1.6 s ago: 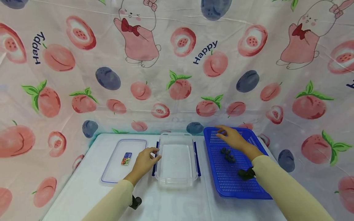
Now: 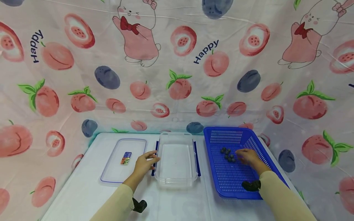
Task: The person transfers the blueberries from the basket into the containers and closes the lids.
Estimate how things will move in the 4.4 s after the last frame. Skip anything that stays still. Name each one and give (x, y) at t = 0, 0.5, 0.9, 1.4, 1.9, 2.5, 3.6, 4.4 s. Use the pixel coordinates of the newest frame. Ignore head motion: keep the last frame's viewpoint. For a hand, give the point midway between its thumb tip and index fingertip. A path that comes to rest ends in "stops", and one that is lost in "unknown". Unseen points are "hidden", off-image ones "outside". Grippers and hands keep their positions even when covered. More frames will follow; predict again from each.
blueberry: (233, 160) (233, 160) (233, 160) (233, 160) (233, 161) (233, 161) (236, 159) (232, 153)
right hand: (238, 152) (239, 156) (237, 157) (236, 158) (235, 159) (235, 160) (236, 158) (233, 151)

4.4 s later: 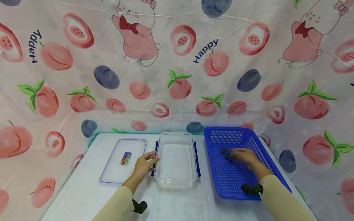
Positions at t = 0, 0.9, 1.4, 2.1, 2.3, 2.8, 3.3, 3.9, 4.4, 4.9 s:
blueberry: (232, 153) (219, 150) (210, 151) (200, 150) (199, 150) (194, 151) (189, 152) (184, 151) (178, 152) (174, 153)
right hand: (233, 152) (220, 148) (210, 149) (201, 149) (199, 149) (194, 151) (189, 152) (185, 151) (179, 152) (175, 153)

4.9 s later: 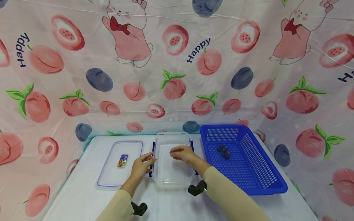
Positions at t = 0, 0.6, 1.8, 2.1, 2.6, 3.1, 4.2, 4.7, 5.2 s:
blueberry: (171, 153) (169, 157) (160, 163) stops
right hand: (172, 153) (169, 156) (170, 152) (184, 134) (226, 132) (230, 147) (229, 151) stops

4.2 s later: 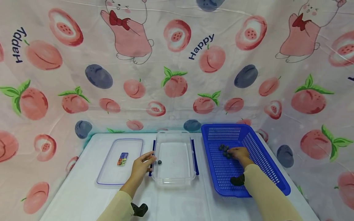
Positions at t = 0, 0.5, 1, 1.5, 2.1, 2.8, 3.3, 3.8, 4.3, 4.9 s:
blueberry: (229, 152) (229, 152) (229, 152) (231, 150) (225, 146) (212, 143) (203, 143) (197, 146) (191, 146) (182, 149)
right hand: (230, 151) (230, 152) (231, 152) (232, 147) (226, 144) (212, 142) (203, 143) (197, 145) (191, 146) (181, 149)

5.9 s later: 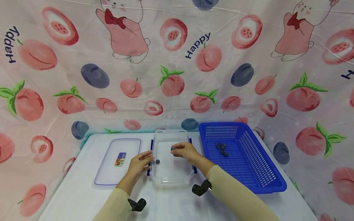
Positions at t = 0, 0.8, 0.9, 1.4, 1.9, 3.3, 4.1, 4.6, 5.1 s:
blueberry: (173, 149) (169, 151) (169, 151) (169, 153) (170, 154) stops
right hand: (173, 149) (169, 150) (169, 150) (170, 153) (170, 155) (171, 149) (224, 138) (227, 149) (227, 152)

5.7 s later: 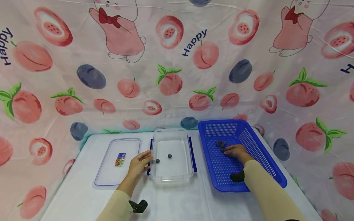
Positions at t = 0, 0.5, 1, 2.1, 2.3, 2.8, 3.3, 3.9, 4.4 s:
blueberry: (226, 152) (226, 152) (228, 149) (219, 145) (217, 144) (209, 144) (204, 143) (197, 143) (191, 145)
right hand: (227, 152) (226, 152) (229, 146) (220, 143) (218, 143) (209, 144) (204, 142) (197, 142) (192, 144)

